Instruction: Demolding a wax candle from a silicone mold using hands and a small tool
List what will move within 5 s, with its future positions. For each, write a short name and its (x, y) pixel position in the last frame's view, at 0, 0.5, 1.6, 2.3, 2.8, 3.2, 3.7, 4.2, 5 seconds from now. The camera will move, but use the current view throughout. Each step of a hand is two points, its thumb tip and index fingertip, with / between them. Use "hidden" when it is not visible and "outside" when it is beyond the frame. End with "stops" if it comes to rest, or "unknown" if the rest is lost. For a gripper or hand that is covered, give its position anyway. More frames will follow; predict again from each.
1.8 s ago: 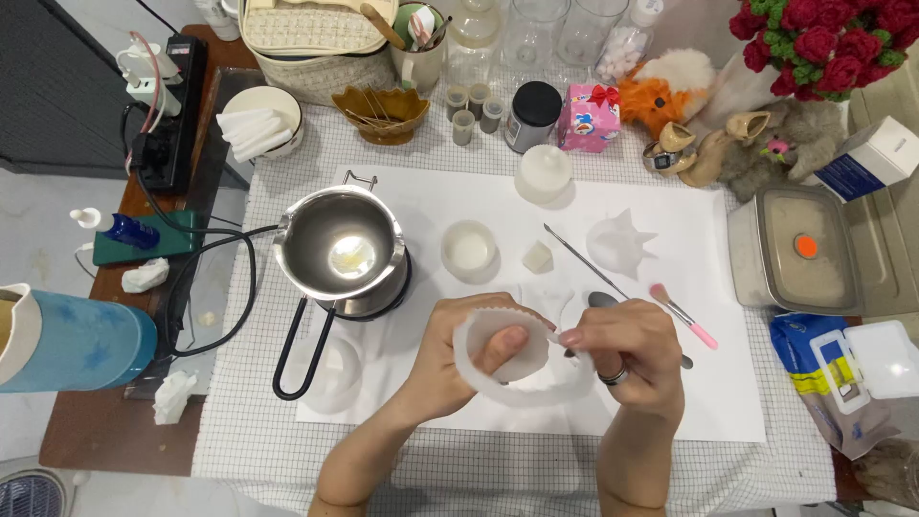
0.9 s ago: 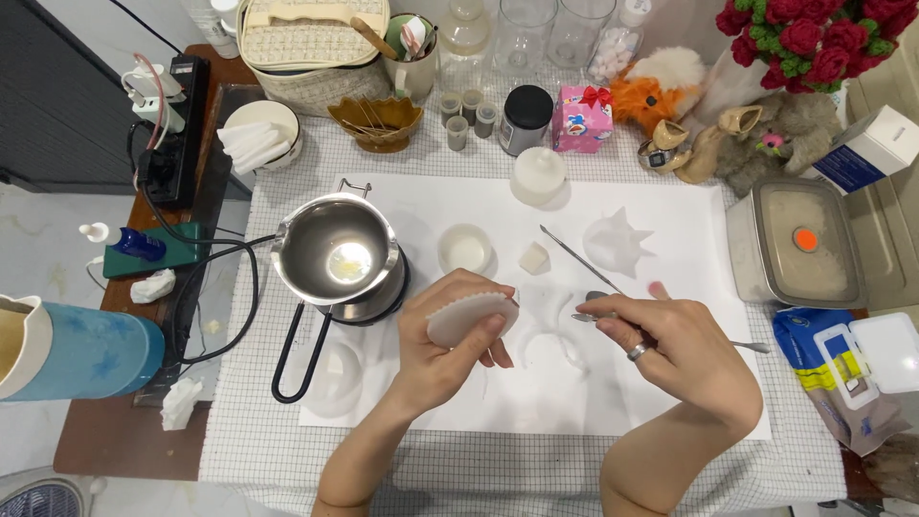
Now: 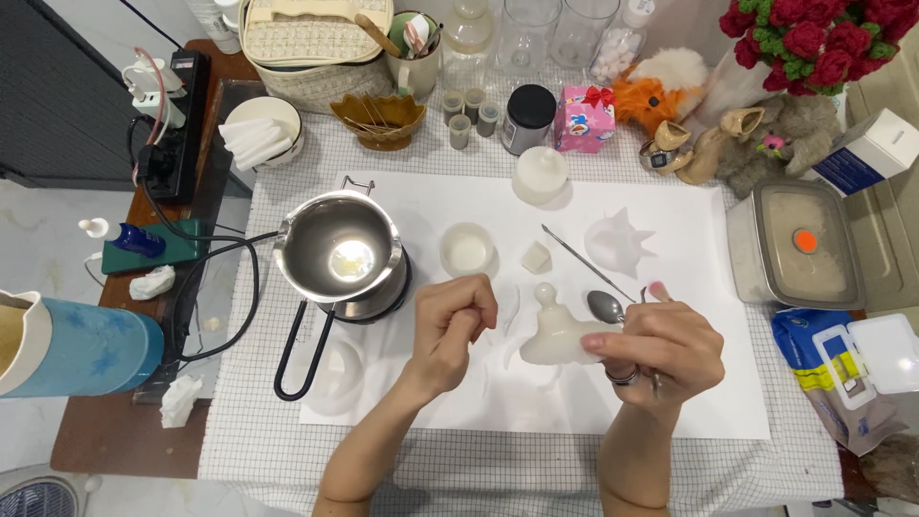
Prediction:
white wax lid-shaped piece with knob: (557, 333) (577, 334) (476, 313) (460, 324) (465, 328) (469, 333) (479, 341) (472, 340) (488, 348)
slim metal carving tool: (649, 345) (671, 352) (545, 336) (520, 352) (519, 358) (522, 360) (526, 364) (531, 356) (539, 372)
left hand: (479, 308)/(492, 335) (526, 341)/(527, 334) (515, 336)/(462, 260) (480, 332)/(468, 263) (483, 327)/(481, 274) (497, 333)/(492, 281) (507, 347)/(494, 297) (502, 344)/(497, 294) (517, 352)/(516, 304)
right hand: (598, 339)/(591, 346) (618, 344)/(612, 351) (561, 337)/(528, 300) (526, 355)/(499, 314) (526, 358)/(500, 328) (532, 352)/(510, 328) (537, 354)/(531, 340) (533, 356)/(509, 330) (544, 357)/(533, 338)

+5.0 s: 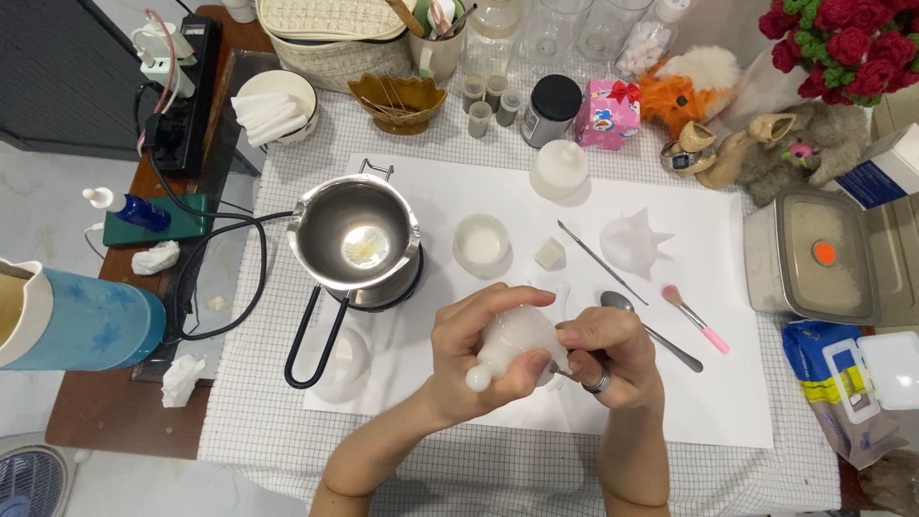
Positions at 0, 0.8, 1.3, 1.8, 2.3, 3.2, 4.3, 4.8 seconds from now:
white wax lid-shaped piece with knob: (517, 345) (516, 350) (513, 349) (526, 360) (519, 358) (530, 369) (531, 354) (507, 320)
thin curved white wax strip: hidden (561, 372) (565, 372) (579, 378) (573, 374) (579, 383) (596, 366) (555, 361)
slim metal carving tool: (560, 371) hidden hidden hidden (565, 362) hidden (572, 359) (541, 344)
left hand: (548, 351)/(548, 301) (544, 356)/(550, 305) (540, 356)/(546, 306) (557, 367)/(557, 319) (549, 366)/(550, 315) (564, 382)/(575, 326) (573, 377)/(559, 299) (516, 303)/(536, 265)
right hand: (565, 356)/(556, 336) (571, 359)/(557, 338) (573, 351)/(557, 338) (582, 356)/(561, 340) (580, 348)/(553, 330) (586, 359)/(566, 344) (583, 348)/(573, 337) (558, 338)/(539, 295)

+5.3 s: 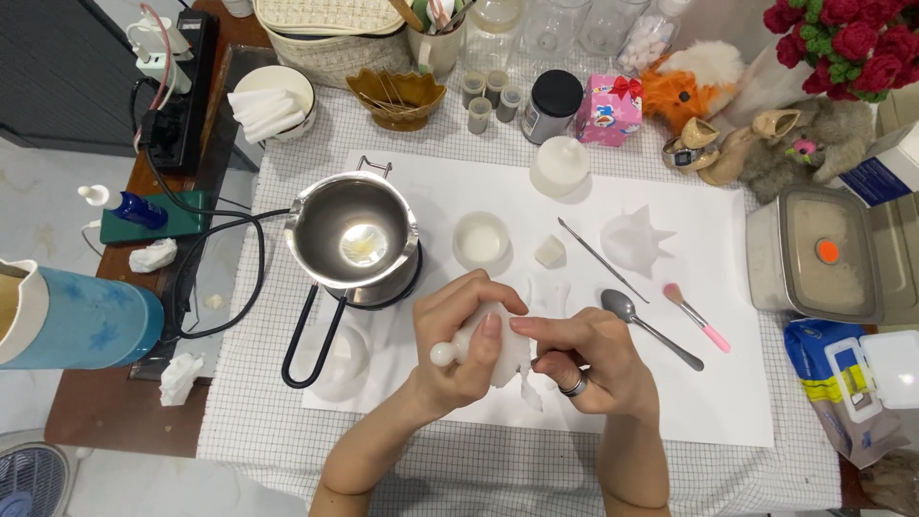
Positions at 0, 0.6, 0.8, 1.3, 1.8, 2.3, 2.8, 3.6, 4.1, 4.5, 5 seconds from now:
white wax lid-shaped piece with knob: (488, 343) (497, 354) (490, 349) (488, 353) (491, 354) (492, 364) (504, 369) (496, 378) (489, 369) (496, 372) (499, 275)
thin curved white wax strip: (530, 391) (553, 384) (542, 387) (542, 391) (556, 388) (546, 407) (577, 394) (573, 394) (565, 371) (557, 378) (590, 329)
slim metal carving tool: (539, 355) (539, 368) (528, 372) (530, 369) (531, 367) hidden hidden hidden hidden hidden hidden
left hand: (498, 313)/(526, 315) (513, 331)/(528, 319) (499, 322)/(525, 326) (501, 321)/(521, 325) (506, 323)/(521, 332) (511, 332)/(522, 345) (523, 342)/(534, 350) (513, 345)/(515, 348) (504, 341)/(518, 346) (519, 346)/(527, 352) (507, 294)/(509, 251)
right hand: (538, 356)/(517, 322) (551, 360)/(529, 331) (540, 364)/(518, 334) (539, 357)/(517, 330) (543, 356)/(521, 333) (543, 368)/(513, 347) (549, 363)/(528, 356) (561, 351)/(534, 356) (551, 349)/(519, 342) (549, 353)/(530, 352) (628, 315)/(600, 295)

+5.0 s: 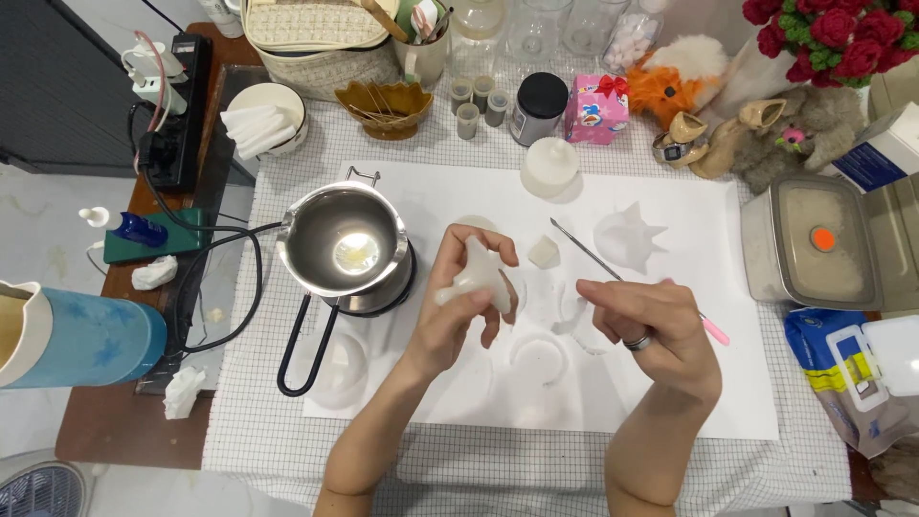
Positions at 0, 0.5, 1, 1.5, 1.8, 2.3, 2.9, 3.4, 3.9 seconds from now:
white wax lid-shaped piece with knob: (481, 277) (506, 275) (528, 284) (580, 286) (573, 293) (564, 298) (582, 286) (573, 294) (540, 269)
left hand: (488, 296)/(492, 253) (539, 309)/(504, 197) (540, 316)/(527, 239) (552, 311)/(561, 295) (529, 296)/(548, 300) (517, 288)/(539, 310) (519, 284)/(530, 290) (540, 289)/(556, 284) (495, 261)/(528, 268)
right hand: (613, 311)/(585, 293) (633, 300)/(599, 271) (559, 352)/(584, 292) (568, 309)/(588, 285) (560, 323)/(576, 304) (558, 321)/(571, 300) (580, 304)/(585, 285) (563, 299)/(566, 289) (536, 315)/(533, 302)

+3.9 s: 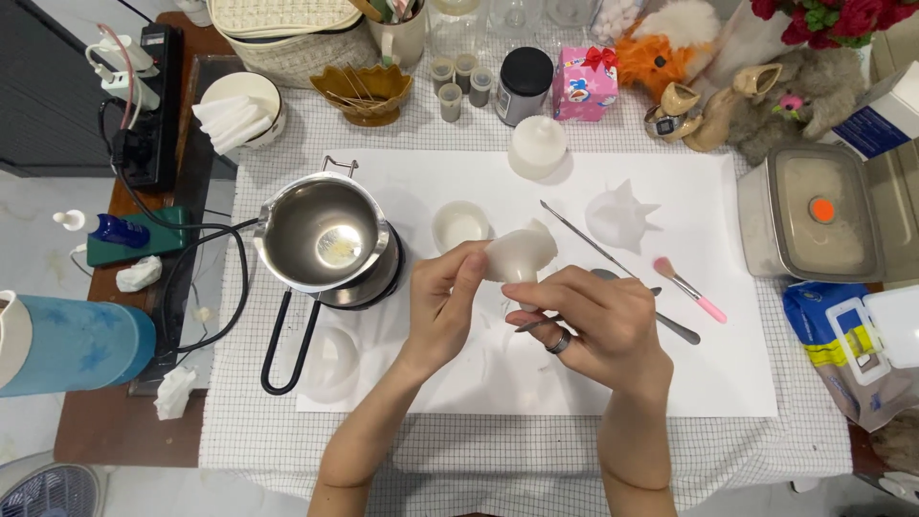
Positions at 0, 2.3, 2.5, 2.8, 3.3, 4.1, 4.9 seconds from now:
white wax lid-shaped piece with knob: (520, 258) (424, 266) (425, 270) (481, 254) (482, 246) (492, 240) (477, 241)
slim metal carving tool with spear tip: (589, 241) (589, 241) (589, 241) (589, 241) (589, 241) (560, 211) (571, 202)
right hand: (515, 306)/(511, 293) (438, 223)/(451, 250) (439, 224)/(449, 249) (499, 213)/(505, 240) (519, 205)/(522, 180) (564, 216)/(561, 208) (581, 167)/(602, 148)

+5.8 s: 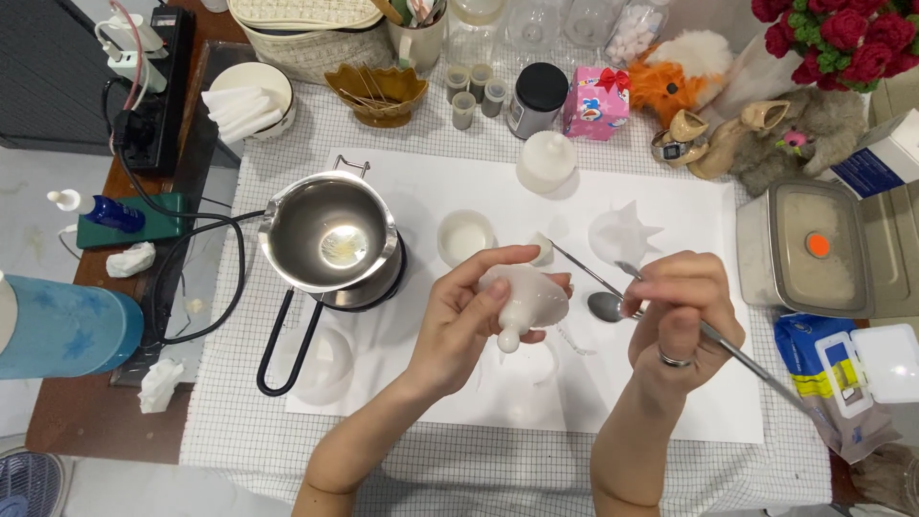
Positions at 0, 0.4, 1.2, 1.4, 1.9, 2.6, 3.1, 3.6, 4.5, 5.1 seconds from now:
white wax lid-shaped piece with knob: (523, 299) (515, 304) (518, 303) (520, 303) (498, 270) (511, 286) (497, 299) (490, 295) (466, 317) (456, 332)
slim metal carving tool with spear tip: (715, 339) (707, 352) (653, 342) (639, 346) (609, 273) (595, 298) (581, 320) (573, 324) (528, 343) (508, 341)
left hand: (506, 282)/(540, 257) (502, 281)/(535, 274) (502, 273)/(529, 284) (507, 276)/(530, 280) (485, 260)/(493, 233) (504, 267)/(531, 254) (470, 285)/(489, 255) (507, 300)/(516, 252) (483, 290)/(511, 278) (471, 309)/(479, 288)
right hand: (685, 310)/(643, 289) (636, 294)/(625, 279) (612, 284)/(606, 265) (619, 292)/(609, 272) (600, 291)/(618, 272) (568, 290)/(569, 280) (561, 315)/(546, 292) (554, 320)/(541, 294) (511, 348)/(500, 304) (509, 345)/(502, 314)

